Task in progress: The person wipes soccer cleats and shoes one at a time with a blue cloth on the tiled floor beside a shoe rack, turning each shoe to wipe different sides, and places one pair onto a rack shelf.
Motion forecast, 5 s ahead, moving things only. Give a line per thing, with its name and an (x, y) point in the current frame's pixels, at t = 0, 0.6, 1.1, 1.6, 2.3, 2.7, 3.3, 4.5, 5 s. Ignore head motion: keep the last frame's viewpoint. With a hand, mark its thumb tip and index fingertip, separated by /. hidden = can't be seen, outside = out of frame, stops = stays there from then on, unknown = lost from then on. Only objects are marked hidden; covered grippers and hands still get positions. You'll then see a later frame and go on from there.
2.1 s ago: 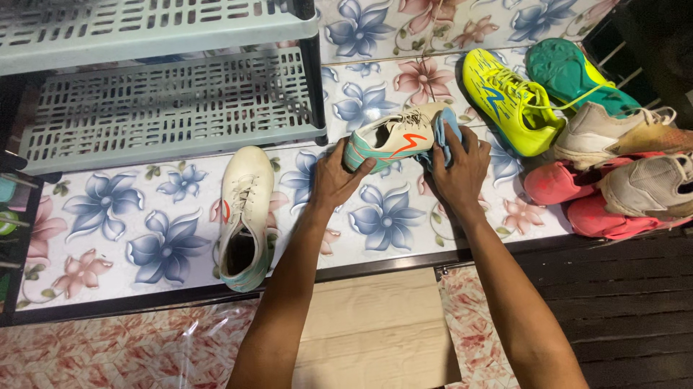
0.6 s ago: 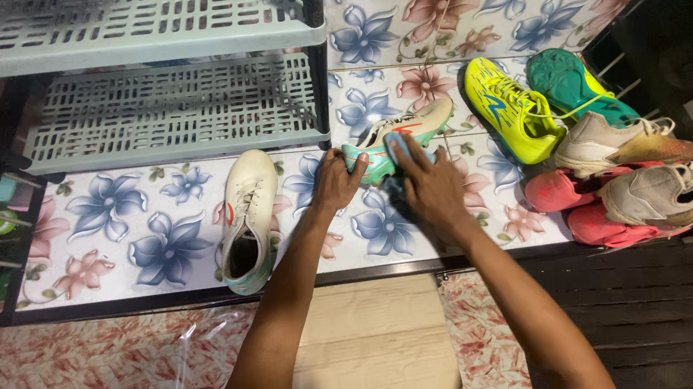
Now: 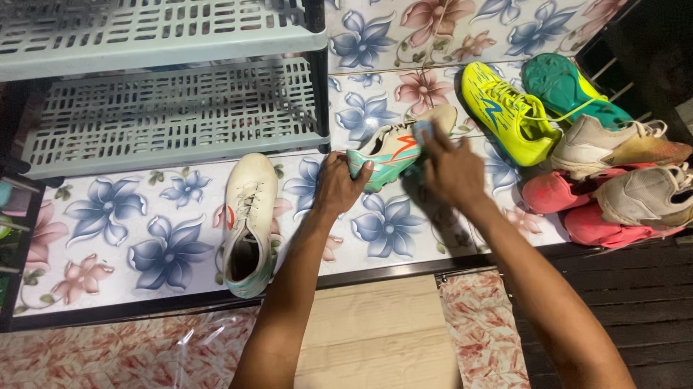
cream and teal soccer cleat: (402, 145) (405, 147) (407, 144) (405, 143) (402, 145) (404, 140) (405, 138) (387, 132) (401, 142)
blue cloth: (423, 138) (434, 140) (399, 162) (388, 173) (409, 152) (407, 155) (378, 176) (389, 173) (404, 152)
left hand: (371, 164)/(363, 168) (374, 166)/(366, 166) (374, 165)/(366, 164) (366, 159)/(361, 168) (366, 160)/(360, 159) (391, 198)/(366, 150) (379, 188)/(363, 155) (379, 182)/(350, 150) (382, 197)/(365, 159)
right hand: (429, 164)/(423, 129) (440, 162)/(436, 127) (411, 180)/(402, 144) (401, 194)/(388, 157) (413, 173)/(407, 134) (412, 181)/(406, 141) (390, 205)/(360, 178) (398, 185)/(377, 158) (414, 173)/(403, 144)

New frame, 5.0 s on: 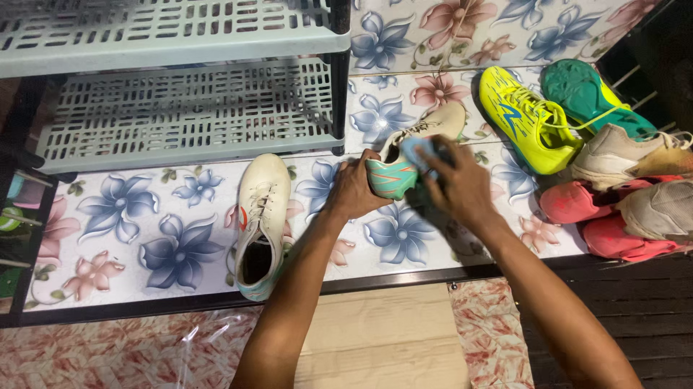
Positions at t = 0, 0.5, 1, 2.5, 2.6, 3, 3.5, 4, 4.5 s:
blue cloth: (419, 155) (467, 122) (418, 177) (437, 147) (411, 174) (422, 165) (458, 120) (399, 184) (382, 207)
right hand: (429, 177)/(419, 147) (466, 108)/(474, 104) (410, 190)/(418, 160) (440, 147)/(444, 125) (417, 176)/(419, 147) (429, 169)/(425, 135) (459, 109)/(455, 95) (404, 191)/(404, 159) (391, 221)/(384, 191)

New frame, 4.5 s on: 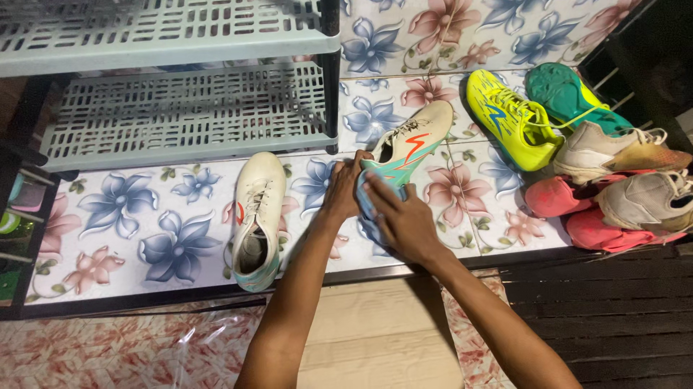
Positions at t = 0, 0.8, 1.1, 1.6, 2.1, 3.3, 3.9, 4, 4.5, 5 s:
cream and teal soccer cleat: (410, 146) (433, 144) (430, 141) (411, 149) (427, 168) (407, 177) (412, 170) stops
blue cloth: (370, 202) (389, 205) (378, 192) (429, 201) (418, 136) (395, 114) (386, 137) (401, 157) (378, 119) (396, 132)
left hand: (374, 192)/(370, 157) (371, 170)/(366, 147) (398, 230)/(379, 178) (426, 231)/(434, 198) (411, 166)/(422, 134) (397, 128)/(394, 107) (395, 164)/(387, 138) (413, 186)/(401, 157) (380, 135)/(376, 111) (394, 134)/(398, 127)
right hand: (380, 215)/(372, 186) (388, 222)/(399, 194) (418, 170)/(422, 157) (445, 188)/(435, 168) (470, 181)/(454, 184) (462, 180)/(442, 195) (418, 205)/(439, 169) (422, 202)/(438, 169) stops

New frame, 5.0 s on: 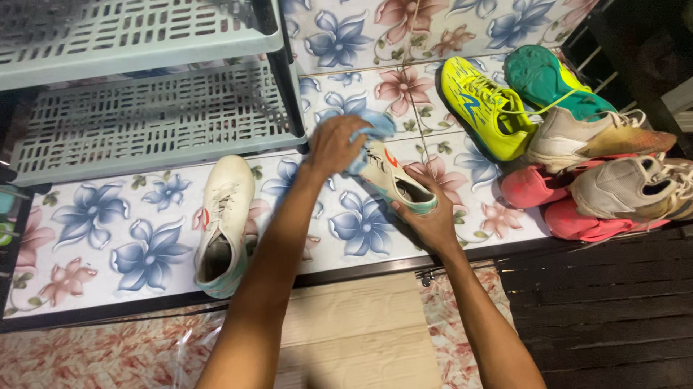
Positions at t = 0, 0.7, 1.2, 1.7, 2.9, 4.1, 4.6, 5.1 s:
cream and teal soccer cleat: (387, 172) (384, 169) (376, 166) (391, 172) (389, 153) (397, 164) (424, 173) (386, 193)
blue cloth: (366, 134) (367, 123) (408, 171) (362, 124) (392, 159) (364, 140) (383, 153) (351, 175)
left hand: (363, 135)/(368, 128) (366, 123)/(367, 115) (433, 196)/(440, 178) (392, 141)/(389, 136) (421, 172)/(427, 169) (363, 151)/(360, 147) (374, 138)/(391, 144) (346, 151)/(371, 146)
right hand: (394, 206)/(407, 173) (391, 204)/(410, 170) (401, 203)/(442, 179) (391, 202)/(439, 166) (403, 193)/(432, 176) (408, 207)/(415, 193) (456, 225)/(428, 215) (424, 248)/(391, 232)

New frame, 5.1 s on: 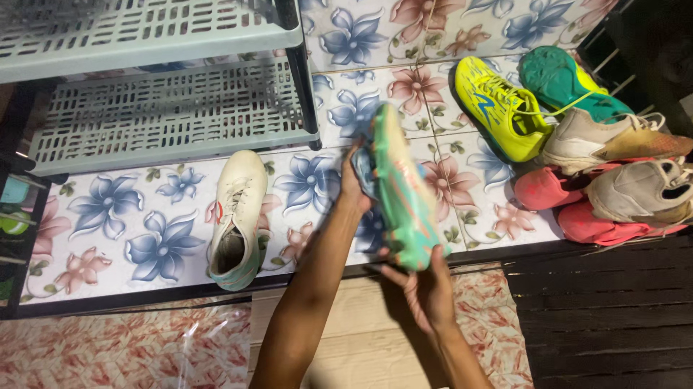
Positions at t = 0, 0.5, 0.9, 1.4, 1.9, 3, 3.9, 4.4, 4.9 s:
cream and teal soccer cleat: (405, 188) (417, 171) (432, 134) (404, 144) (398, 146) (406, 158) (408, 153) (403, 166) (403, 160)
blue cloth: (365, 170) (380, 169) (395, 192) (393, 163) (433, 174) (414, 129) (419, 99) (397, 114) (393, 119)
left hand: (360, 145)/(386, 140) (378, 142)/(398, 139) (391, 168)/(399, 175) (393, 185)/(370, 148) (422, 206)/(396, 153) (415, 202)/(383, 157) (420, 203)/(385, 158) (418, 202)/(380, 161) (416, 195)/(379, 166)
right hand: (441, 245)/(407, 227) (461, 220)/(421, 206) (436, 186)/(449, 170) (414, 207)/(412, 187) (432, 184)/(444, 168) (412, 150)/(421, 124) (414, 114)/(429, 92) (386, 128)/(388, 106) (389, 132)/(385, 111)

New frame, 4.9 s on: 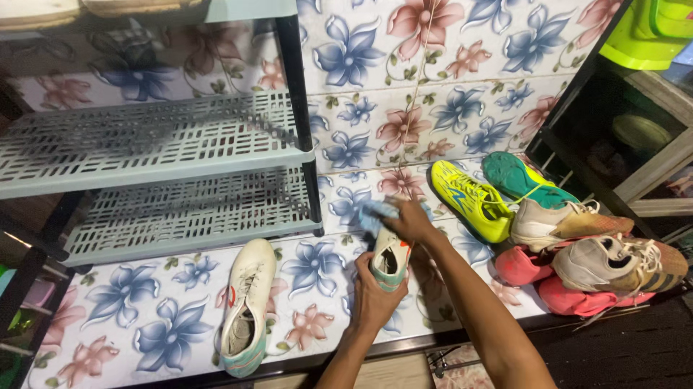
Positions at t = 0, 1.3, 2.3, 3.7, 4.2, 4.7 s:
cream and teal soccer cleat: (392, 246) (394, 242) (371, 249) (165, 255) (51, 156) (61, 147)
cream and teal soccer cleat: (248, 306) (248, 306) (248, 306) (93, 258) outside (29, 155)
blue cloth: (382, 212) (399, 225) (422, 250) (305, 267) stops
left hand: (406, 276)/(373, 252) (403, 283)/(374, 243) (396, 313)/(350, 256) (128, 341)/(62, 309) (18, 210)/outside (50, 200)/outside
right hand: (380, 223)/(375, 206) (402, 247)/(408, 230) (393, 268)/(405, 236) (160, 346)/(179, 300) (32, 215)/(39, 166) (39, 197)/(41, 149)

